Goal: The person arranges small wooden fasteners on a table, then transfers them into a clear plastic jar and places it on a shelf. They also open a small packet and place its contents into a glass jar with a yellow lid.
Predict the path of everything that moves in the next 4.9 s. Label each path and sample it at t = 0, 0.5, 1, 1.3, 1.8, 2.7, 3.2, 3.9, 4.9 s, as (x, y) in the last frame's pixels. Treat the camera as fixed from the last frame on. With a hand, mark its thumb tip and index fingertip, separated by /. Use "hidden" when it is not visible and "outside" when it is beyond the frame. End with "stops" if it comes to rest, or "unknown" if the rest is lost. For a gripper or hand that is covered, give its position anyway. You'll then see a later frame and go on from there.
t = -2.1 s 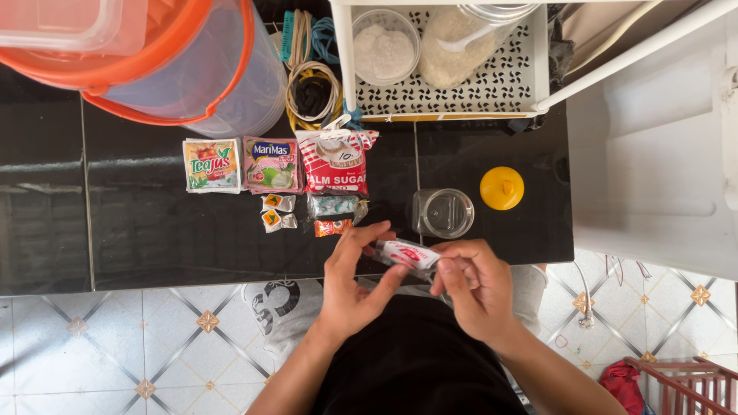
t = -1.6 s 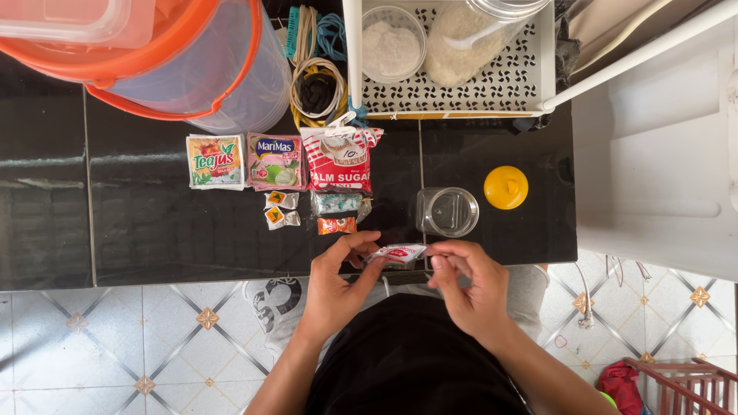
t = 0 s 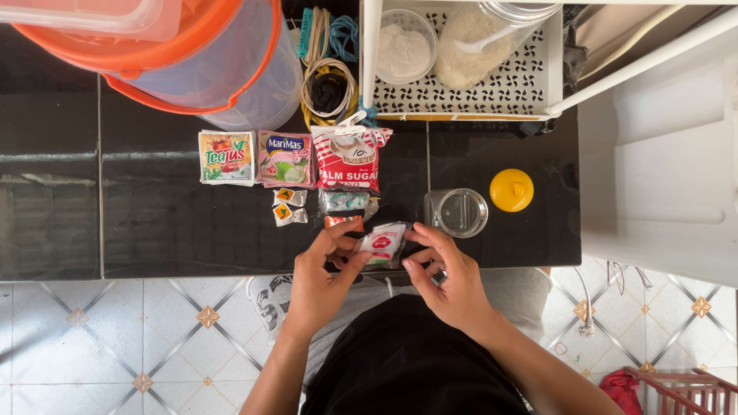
white and red Ajinomoto sachet bundle: (382, 244) (388, 242) (373, 233) (363, 233) (347, 232) stops
small white and orange wrapped packet: (289, 197) (289, 197) (289, 197) (289, 197) (289, 197) (289, 197) (289, 197) (380, 223) (479, 223)
small white and orange wrapped packet: (289, 216) (289, 216) (289, 216) (289, 216) (289, 216) (289, 216) (283, 221) hidden (415, 230)
left hand: (366, 255)/(355, 222) (373, 251)/(364, 218) (362, 244)/(355, 216) (353, 244)/(342, 216) (343, 242)/(327, 215) (313, 220)/(292, 191) (305, 220)/(288, 200) (379, 248)/(373, 225) (426, 242)/(413, 211)
right hand: (408, 263)/(418, 222) (412, 262)/(422, 223) (397, 264)/(393, 234) (384, 269)/(380, 236) (377, 269)/(374, 236) (376, 268)/(372, 243) (380, 264)/(375, 243) (390, 250)/(387, 215) (486, 237)/(493, 221)

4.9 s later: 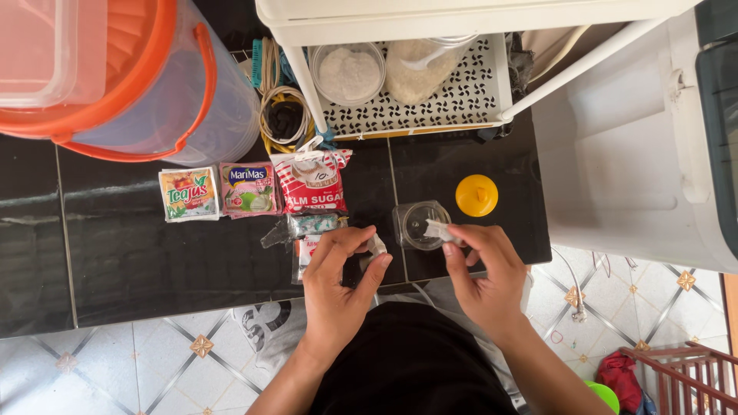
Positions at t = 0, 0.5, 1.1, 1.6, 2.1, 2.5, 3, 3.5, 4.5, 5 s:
small white and orange wrapped packet: (439, 232) (425, 220) (426, 213) (427, 208) (427, 208) hidden hidden hidden hidden hidden
small white and orange wrapped packet: (376, 246) (383, 242) (446, 237) (420, 224) (420, 224) hidden hidden hidden hidden hidden
yellow jar lid: (476, 195) (476, 195) (476, 195) (476, 195) (480, 201) (430, 222) (432, 223) (431, 217) (427, 225) (425, 224)
left hand: (387, 256)/(372, 227) (395, 253)/(380, 225) (453, 244)/(447, 220) (442, 252)/(426, 211) (437, 248)/(408, 191) (429, 249)/(410, 194) (402, 245)/(405, 191) (409, 201)/(430, 187) (409, 209)/(428, 191) (404, 203)/(426, 199)
right hand: (448, 244)/(452, 228) (429, 238)/(428, 223) (448, 251)/(454, 225) (466, 223)/(476, 205) (463, 215)/(488, 184) (416, 242)/(432, 204) (411, 237)/(434, 200) (423, 237)/(439, 192) (417, 239)/(433, 196) (407, 263)/(457, 202)

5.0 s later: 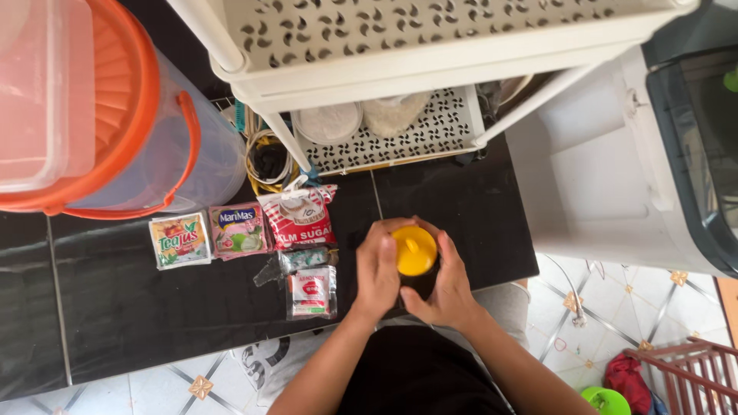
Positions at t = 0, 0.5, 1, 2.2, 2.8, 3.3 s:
small clear jar: (415, 265) (403, 266) (401, 272) (450, 137) (448, 122) (456, 113)
yellow jar lid: (413, 250) (402, 231) (400, 236) (456, 118) (454, 104) (460, 94)
left hand: (390, 234)/(411, 226) (369, 254)/(402, 224) (363, 248)/(397, 227) (399, 255)/(403, 230) (405, 254)/(408, 230) (406, 251)/(409, 230)
right hand: (399, 290)/(440, 228) (387, 299)/(420, 223) (387, 295)/(422, 230) (430, 158)/(469, 118) (421, 165)/(446, 131) (424, 157)/(454, 120)

